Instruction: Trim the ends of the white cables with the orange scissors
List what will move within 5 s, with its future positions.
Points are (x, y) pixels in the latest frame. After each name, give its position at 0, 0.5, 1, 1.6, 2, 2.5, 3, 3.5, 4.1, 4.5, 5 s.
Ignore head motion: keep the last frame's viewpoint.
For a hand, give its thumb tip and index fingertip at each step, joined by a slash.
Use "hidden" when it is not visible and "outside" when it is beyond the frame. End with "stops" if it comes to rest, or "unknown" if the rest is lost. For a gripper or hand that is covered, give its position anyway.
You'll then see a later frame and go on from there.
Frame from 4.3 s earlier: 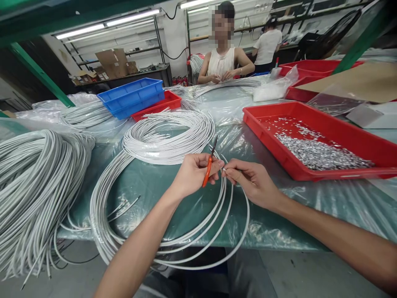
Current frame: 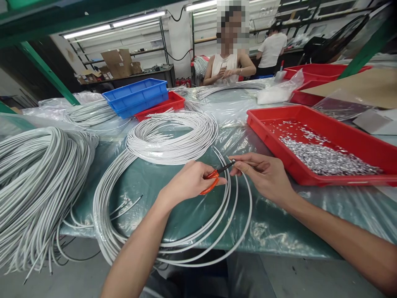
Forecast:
left hand: (227, 180)/(204, 186) (226, 174)/(207, 178) (226, 173)/(207, 178) (230, 178)/(206, 183) (229, 176)/(204, 180) (232, 182)/(205, 184) (235, 182)/(212, 189) (236, 185)/(210, 187) (235, 185)/(210, 187) (234, 183)/(211, 188) (234, 187)/(207, 186)
right hand: (234, 161)/(229, 159) (233, 161)/(229, 160) (233, 161)/(227, 160) (234, 163)/(227, 160) (235, 161)/(230, 160) (237, 157)/(231, 153) (236, 161)/(224, 155) (236, 161)/(227, 149) (235, 165)/(224, 154) (234, 163)/(224, 160) (235, 168)/(239, 183)

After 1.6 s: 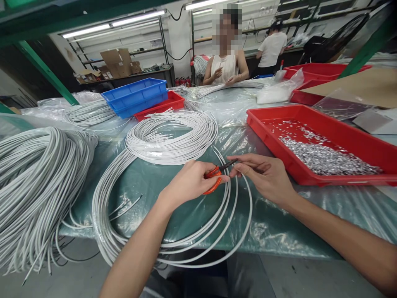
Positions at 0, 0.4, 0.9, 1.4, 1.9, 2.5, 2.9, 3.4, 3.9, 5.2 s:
orange-handled scissors: (218, 172) (216, 170) (218, 173) (219, 174) (220, 175) (219, 174) (219, 174) (218, 176) (219, 177) (212, 162)
left hand: (229, 178)/(205, 183) (228, 176)/(204, 180) (232, 182)/(204, 184) (235, 183)/(211, 189) (235, 185)/(209, 187) (234, 185)/(209, 187) (233, 183)/(210, 188) (233, 187)/(207, 186) (235, 188)/(207, 186) (231, 167)/(225, 168)
right hand: (233, 163)/(227, 161) (234, 161)/(229, 160) (237, 157)/(230, 153) (235, 161)/(224, 155) (236, 162)/(227, 149) (234, 165)/(223, 154) (233, 164)/(223, 160) (234, 169)/(238, 183) (233, 170)/(236, 183) (231, 170)/(229, 183)

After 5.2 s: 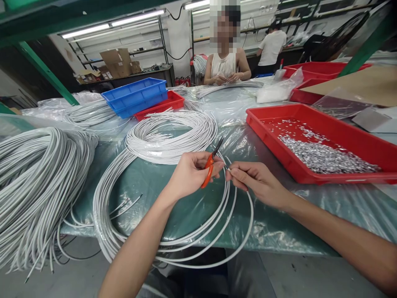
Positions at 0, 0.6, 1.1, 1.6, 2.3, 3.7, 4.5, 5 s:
orange-handled scissors: (211, 161) (214, 165) (214, 163) (216, 165) (215, 166) (218, 167) (216, 161) (214, 163)
single white cable: (243, 241) (245, 243) (241, 236) (243, 233) (242, 234) (242, 232) (240, 237) (244, 246)
left hand: (230, 165)/(224, 166) (235, 170)/(225, 181) (214, 167)/(206, 172) (212, 170)/(207, 175) (214, 170)/(206, 176) (220, 170)/(205, 175) (223, 165)/(211, 173) (232, 169)/(223, 175)
right hand: (230, 169)/(228, 182) (231, 173)/(238, 191) (234, 159)/(233, 171) (237, 155)/(237, 169) (237, 155)/(236, 169) (237, 155)/(236, 168) (233, 160)/(230, 173) (228, 170)/(225, 184)

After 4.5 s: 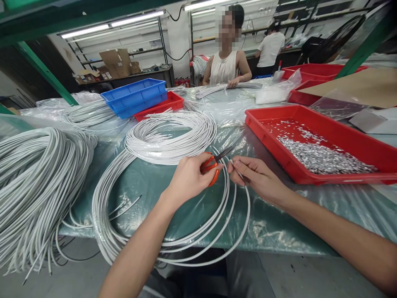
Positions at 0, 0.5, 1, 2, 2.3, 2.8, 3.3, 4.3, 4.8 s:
orange-handled scissors: (215, 162) (213, 164) (214, 165) (215, 165) (214, 164) (213, 164) (212, 162) (222, 173) (219, 170)
single white cable: (239, 238) (243, 247) (243, 243) (235, 248) (235, 249) (234, 249) (240, 247) (246, 232) (244, 230)
left hand: (223, 166)/(210, 173) (231, 170)/(222, 175) (234, 168)/(224, 174) (232, 168)/(220, 175) (232, 169)/(220, 175) (225, 169)/(221, 174) (219, 166)/(217, 172) (228, 179)/(209, 180) (227, 174)/(208, 177)
right hand: (232, 160)/(229, 174) (227, 171)/(225, 184) (228, 170)/(227, 180) (222, 172)/(219, 174) (222, 172)/(219, 174) (220, 175)/(217, 175) (220, 173)/(221, 181) (239, 155)/(236, 163) (236, 159)/(232, 163)

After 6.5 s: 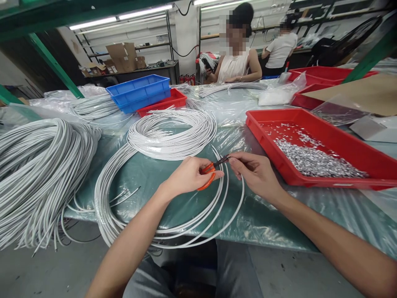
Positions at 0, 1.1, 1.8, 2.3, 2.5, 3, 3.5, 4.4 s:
orange-handled scissors: (213, 168) (214, 171) (215, 171) (215, 170) (215, 171) (214, 172) (215, 172) (206, 162)
left hand: (224, 175)/(201, 176) (226, 177)/(204, 179) (227, 176)/(202, 178) (227, 176)/(204, 179) (228, 177)/(202, 177) (226, 177)/(202, 179) (229, 179)/(203, 180) (222, 162)/(211, 171)
right hand: (230, 159)/(225, 162) (227, 162)/(226, 169) (227, 163)/(229, 169) (228, 162)/(229, 167) (229, 162)/(228, 170) (226, 165)/(228, 173) (229, 163)/(224, 170) (231, 160)/(228, 167)

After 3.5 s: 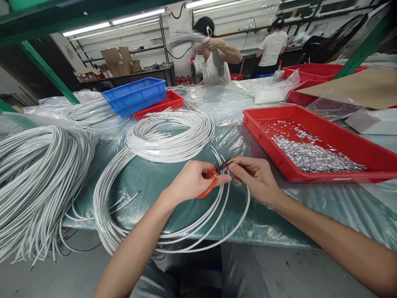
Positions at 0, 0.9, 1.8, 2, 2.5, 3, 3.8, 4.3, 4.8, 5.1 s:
orange-handled scissors: (215, 173) (205, 163) (209, 164) (210, 164) (219, 176) (220, 182) (217, 173) (201, 164) (200, 161) (199, 157)
single white cable: (238, 225) (237, 224) (239, 230) (238, 229) (245, 228) (242, 231) (243, 223) (235, 232) (233, 231) (227, 226)
left hand: (230, 179)/(204, 181) (222, 162)/(211, 171) (221, 173)/(220, 172) (215, 172)/(217, 173) (211, 179)/(209, 184) (211, 181)/(211, 186) (210, 178)/(206, 181) (204, 166)/(204, 171) (202, 162)/(196, 169) (200, 162)/(196, 167)
right hand: (229, 163)/(224, 171) (231, 160)/(228, 167) (223, 171)/(222, 180) (221, 170)/(222, 179) (222, 175)/(224, 183) (220, 180)/(228, 186) (219, 176)/(222, 182) (219, 167)/(217, 174) (222, 161)/(219, 165) (224, 152)/(229, 157)

